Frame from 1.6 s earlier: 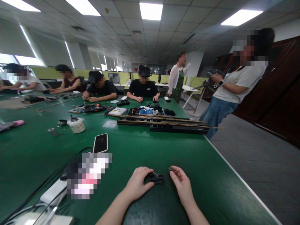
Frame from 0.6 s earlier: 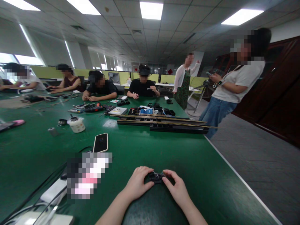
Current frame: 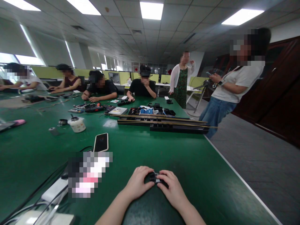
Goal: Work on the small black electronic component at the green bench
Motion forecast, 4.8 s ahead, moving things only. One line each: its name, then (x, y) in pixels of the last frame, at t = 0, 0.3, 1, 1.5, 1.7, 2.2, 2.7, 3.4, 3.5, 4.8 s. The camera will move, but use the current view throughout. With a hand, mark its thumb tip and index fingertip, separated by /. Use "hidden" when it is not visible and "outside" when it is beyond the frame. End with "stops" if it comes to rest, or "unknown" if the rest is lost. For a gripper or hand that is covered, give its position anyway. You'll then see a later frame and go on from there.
right hand: (159, 184)/(156, 178) (160, 184)/(157, 175) (162, 182)/(158, 173) (162, 180)/(159, 173) (162, 180)/(159, 173) (162, 180)/(159, 173) (162, 181)/(159, 173) (162, 180)/(159, 173) (162, 181)/(159, 173) (159, 182)/(158, 178)

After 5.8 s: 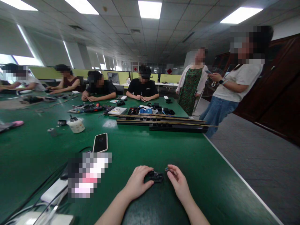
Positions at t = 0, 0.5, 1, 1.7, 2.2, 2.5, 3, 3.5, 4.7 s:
small gray metal piece: (166, 169) (169, 168) (170, 168) (169, 168) (165, 170) (160, 174) (158, 176) stops
right hand: (168, 171)/(167, 167) (171, 170)/(170, 165) (172, 169)/(172, 165) (171, 170)/(171, 165) (165, 173)/(165, 168) (162, 178)/(160, 173) (159, 182)/(156, 177) (158, 182)/(155, 177) (159, 183)/(157, 174)

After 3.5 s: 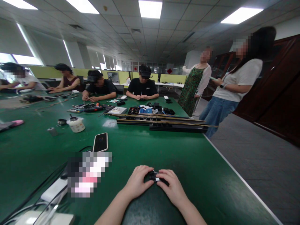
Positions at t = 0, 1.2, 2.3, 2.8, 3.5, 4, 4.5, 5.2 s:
left hand: (152, 181)/(154, 171) (152, 180)/(154, 169) (149, 176)/(153, 168) (148, 175)/(153, 169) (149, 174)/(153, 168) (148, 174)/(153, 168) (150, 175)/(153, 168) (151, 179)/(153, 169)
right hand: (158, 182)/(155, 177) (159, 183)/(157, 174) (161, 179)/(158, 173) stops

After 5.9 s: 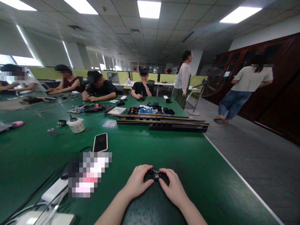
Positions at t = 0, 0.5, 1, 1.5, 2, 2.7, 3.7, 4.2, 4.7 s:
small gray metal piece: (157, 175) (157, 174) (157, 175) (157, 177) (157, 178) (160, 175) (166, 170) (167, 169) (168, 167)
right hand: (162, 179)/(159, 171) (162, 179)/(159, 172) (162, 179)/(159, 173) (158, 182)/(156, 176) (158, 183)/(156, 178) (161, 178)/(160, 174) (166, 172)/(165, 167) (168, 170)/(167, 166) (170, 169)/(169, 165)

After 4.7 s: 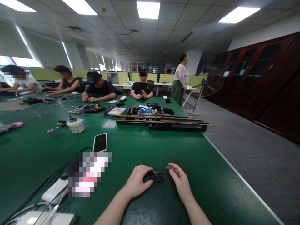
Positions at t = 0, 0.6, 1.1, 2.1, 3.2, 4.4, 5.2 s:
small gray metal piece: (168, 167) (167, 167) (166, 168) (156, 177) (157, 176) (157, 172) (157, 175)
right hand: (169, 169)/(168, 165) (169, 169)/(168, 165) (166, 171)/(166, 167) (158, 182)/(155, 177) (162, 170)/(159, 168) (159, 176)/(157, 171) (158, 180)/(156, 175)

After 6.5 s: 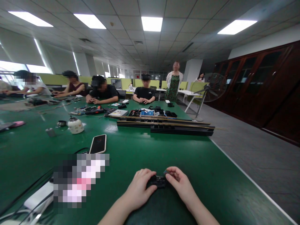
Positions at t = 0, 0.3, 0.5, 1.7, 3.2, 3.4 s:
small gray metal piece: (165, 172) (168, 171) (169, 170) (175, 167) stops
right hand: (165, 175)/(166, 171) (169, 171)/(168, 167) (171, 170)/(169, 166) (178, 165)/(175, 163) stops

